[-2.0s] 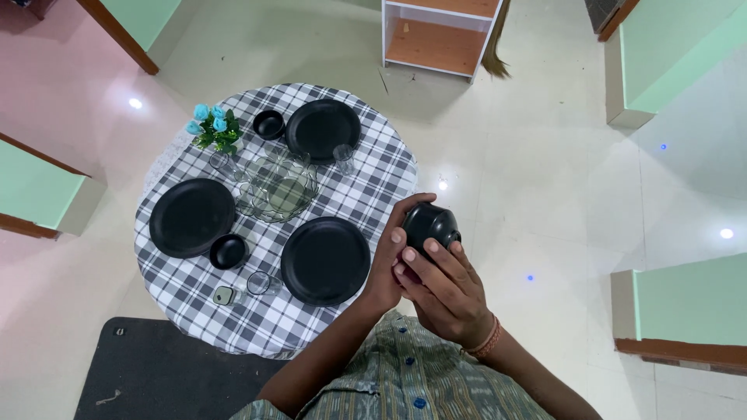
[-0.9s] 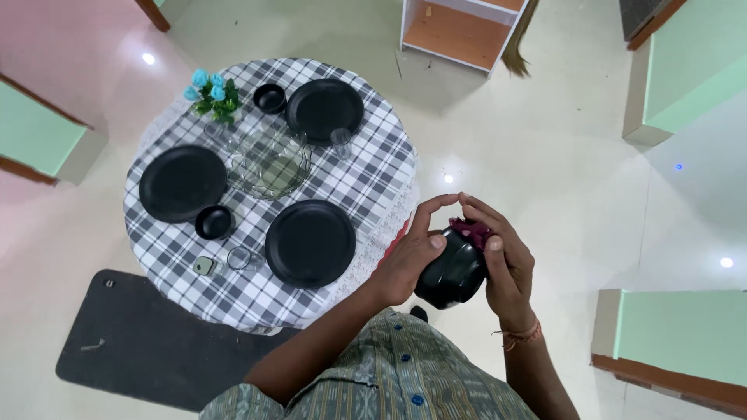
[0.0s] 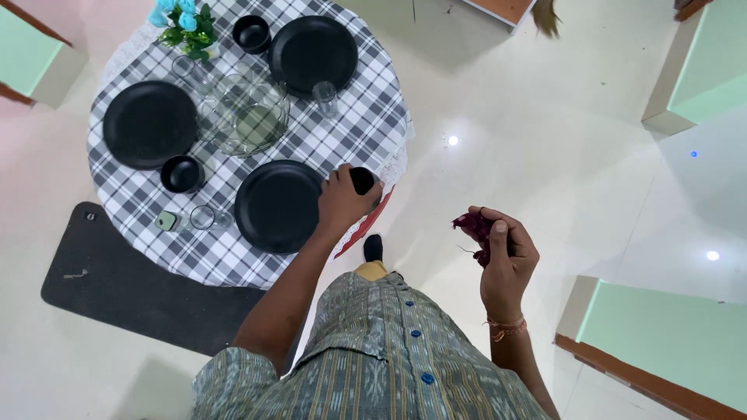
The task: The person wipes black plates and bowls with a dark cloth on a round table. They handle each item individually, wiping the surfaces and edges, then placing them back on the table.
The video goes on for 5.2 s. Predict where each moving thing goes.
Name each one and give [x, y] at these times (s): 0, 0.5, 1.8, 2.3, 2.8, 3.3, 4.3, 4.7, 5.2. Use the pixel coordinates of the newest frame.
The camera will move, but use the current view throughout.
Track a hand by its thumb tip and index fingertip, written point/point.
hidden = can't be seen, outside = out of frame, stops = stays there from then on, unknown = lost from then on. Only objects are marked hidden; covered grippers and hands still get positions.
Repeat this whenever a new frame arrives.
small black bowl: [361, 182] [334, 155] [326, 162] stops
dark maroon cloth: [474, 230] [467, 151] [566, 1] outside outside outside outside outside outside
black plate: [313, 56] [313, 56] [313, 56] [317, 57] [319, 52] outside outside outside outside
left hand: [382, 188]/[349, 169] [348, 161]/[320, 136] [413, 111]/[399, 111] [348, 55]/[348, 75] [347, 42]/[344, 55] outside outside outside outside
right hand: [499, 220]/[482, 213] [489, 136]/[477, 135] outside outside outside outside outside outside outside

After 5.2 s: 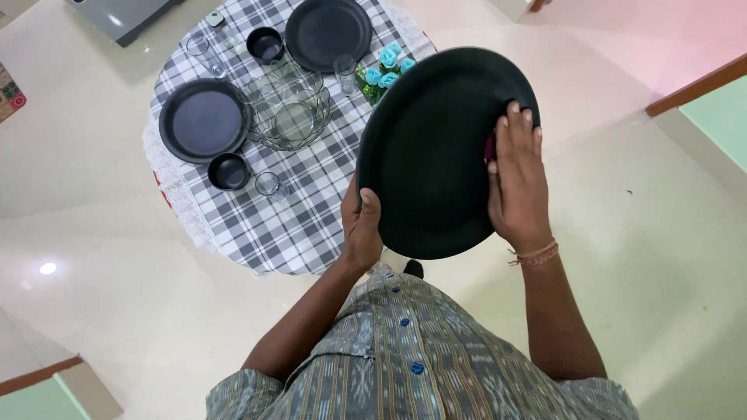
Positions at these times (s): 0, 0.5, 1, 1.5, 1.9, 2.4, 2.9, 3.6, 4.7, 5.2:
dark maroon cloth: [490, 147] [479, 159] hidden hidden hidden [407, 118] [421, 109] [464, 144] [445, 166] [489, 168]
black plate: [446, 153] [437, 160] [391, 164] [402, 188] [338, 158] [392, 176] [363, 168] [391, 172] [367, 120] [389, 142]
left hand: [363, 193]/[381, 162] [358, 205]/[372, 162] [324, 209]/[340, 171] [340, 203]/[352, 161] [300, 205]/[307, 156] [344, 196]/[356, 157] [329, 207]/[339, 159] [335, 198]/[352, 163] [328, 233]/[323, 194] [327, 237]/[301, 183]
right hand: [492, 162]/[499, 120] [486, 168]/[486, 128] [414, 218]/[394, 195] [359, 174]/[330, 143] [433, 133]/[434, 87] [411, 130]/[418, 83] [431, 114]/[428, 69] [474, 150]/[481, 108] [436, 160]/[437, 132] [472, 154]/[480, 129]

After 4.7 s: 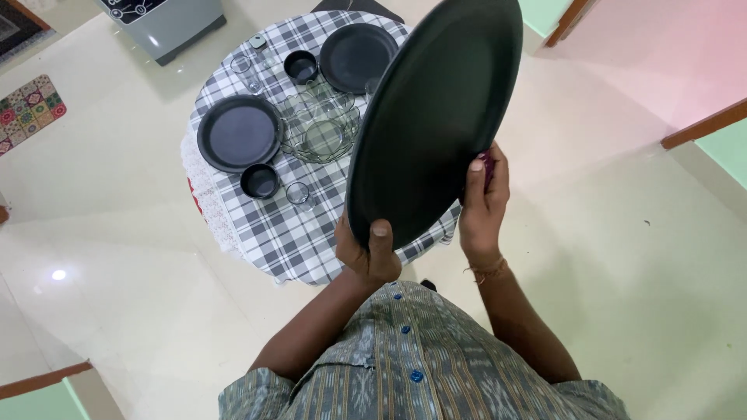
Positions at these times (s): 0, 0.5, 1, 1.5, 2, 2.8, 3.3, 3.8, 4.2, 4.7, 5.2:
dark maroon cloth: [486, 170] [529, 173] [525, 169] [481, 181] [529, 178] [541, 176] [474, 162] [442, 219] [569, 224] [577, 140] [526, 132]
black plate: [434, 117] [451, 139] [435, 166] [447, 129] [429, 181] [409, 143] [411, 157] [402, 129] [452, 178] [462, 144] [465, 141]
left hand: [382, 224]/[376, 189] [382, 227]/[358, 177] [365, 187]/[366, 164] [379, 233]/[364, 210] [364, 184]/[363, 161] [337, 201]/[343, 185] [335, 203]/[343, 194] [318, 170]/[322, 148] [355, 165]/[358, 138] [355, 184]/[371, 202] [368, 187]/[391, 199]
right hand: [479, 164]/[478, 139] [515, 159]/[520, 136] [510, 157]/[518, 137] [482, 164]/[472, 151] [514, 165]/[525, 145] [527, 164]/[557, 143] [469, 174]/[489, 129] [432, 226]/[432, 213] [538, 194]/[545, 196] [561, 133]/[595, 101] [388, 225]/[381, 182]

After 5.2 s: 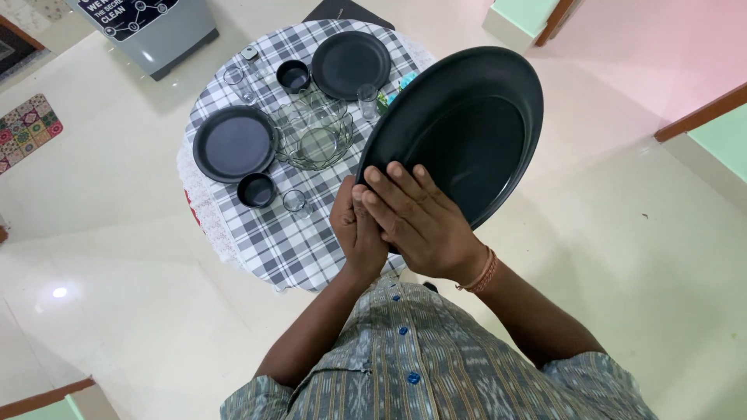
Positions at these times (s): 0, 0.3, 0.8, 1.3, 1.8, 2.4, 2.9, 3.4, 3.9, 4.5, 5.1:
dark maroon cloth: [510, 131] [481, 128] [501, 117] [523, 105] [437, 187] [473, 187] [409, 190] [419, 219] [497, 164] hidden hidden
black plate: [452, 142] [438, 157] [472, 162] [457, 172] [466, 177] [405, 122] [449, 147] [431, 159] [428, 200] [462, 199] [503, 204]
left hand: [359, 191]/[383, 202] [356, 202]/[367, 221] [390, 194]/[395, 212] [401, 209]/[399, 219] [408, 209]/[405, 216] [315, 198]/[338, 215] [392, 184]/[407, 202] [353, 165]/[378, 180] [350, 193]/[372, 211] [412, 203]/[418, 212] [447, 238]/[448, 236]
right hand: [380, 228]/[371, 185] [479, 138]/[498, 84] [409, 195]/[403, 152] [525, 116]/[534, 63] [436, 183]/[433, 139] [467, 203]/[491, 159] [411, 200]/[414, 154] [410, 251]/[401, 222] [501, 169]/[506, 135] [415, 198]/[402, 177] [565, 179]/[553, 160]

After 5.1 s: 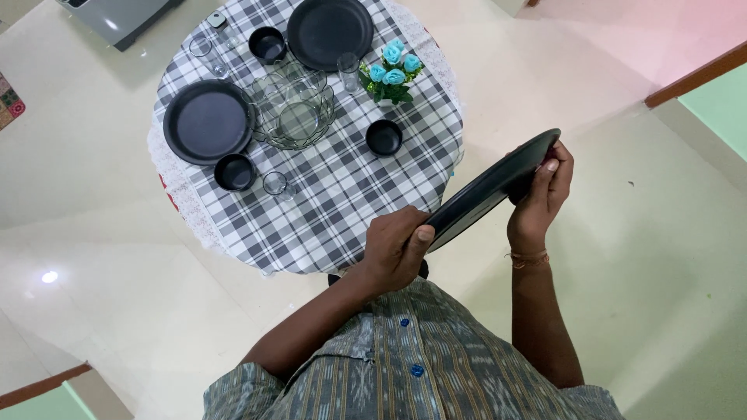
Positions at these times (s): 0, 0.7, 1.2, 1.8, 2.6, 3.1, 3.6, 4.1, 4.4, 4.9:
dark maroon cloth: hidden hidden hidden [578, 154] hidden hidden hidden [517, 185] [470, 191] [423, 191]
black plate: [488, 191] [517, 174] [502, 214] [446, 177] [431, 159] [484, 174] [473, 154] [386, 202] [360, 209] [348, 197]
left hand: [428, 232]/[430, 227] [431, 264]/[431, 242] [377, 188]/[409, 190] [378, 177]/[382, 156] [363, 178]/[374, 156] [417, 180]/[429, 159] [399, 168]/[413, 148] [336, 220]/[344, 213] [315, 225]/[323, 218] [310, 214]/[314, 213]
right hand: [553, 163]/[541, 140] [527, 170]/[504, 154] [624, 183]/[591, 176] [579, 132]/[565, 117] [451, 201]/[448, 169] [439, 152]/[441, 112] [468, 208]/[451, 186] [528, 159]/[524, 146] [473, 165]/[469, 155] [418, 166]/[416, 157]

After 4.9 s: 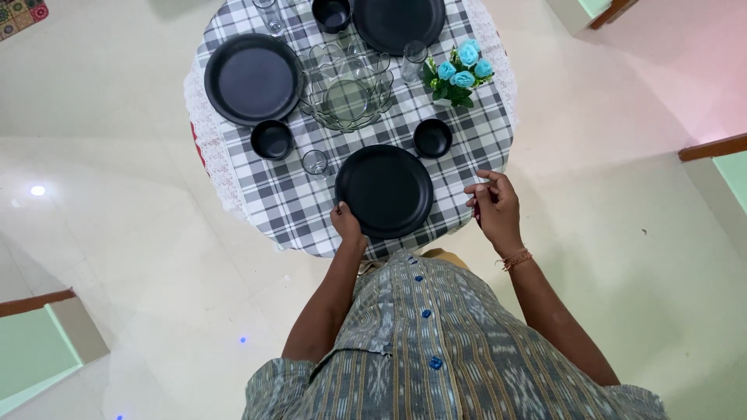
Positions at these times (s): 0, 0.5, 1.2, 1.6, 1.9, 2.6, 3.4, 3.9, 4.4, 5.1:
dark maroon cloth: [477, 210] [461, 192] [460, 157] [475, 185] [491, 196] [462, 149] hidden hidden hidden hidden
small black bowl: [432, 138] [432, 138] [446, 131] [440, 164] [453, 178] [444, 166] [452, 172] [456, 167] [478, 165] [469, 153]
left hand: [341, 200]/[344, 199] [348, 198]/[341, 197] [366, 226]/[367, 223] [409, 171]/[413, 156] [419, 164]/[440, 156] [406, 155]/[431, 147] [416, 144]/[448, 135] [432, 142]/[454, 132] [488, 172]/[470, 121] [472, 167]/[456, 115]
right hand: [479, 183]/[477, 172] [451, 164]/[448, 168] [455, 140]/[457, 147] [455, 166]/[455, 169] [469, 168]/[465, 173] [462, 169]/[481, 134] [455, 195]/[444, 195] [457, 172]/[450, 163] [463, 185]/[458, 152] [464, 172]/[462, 153]

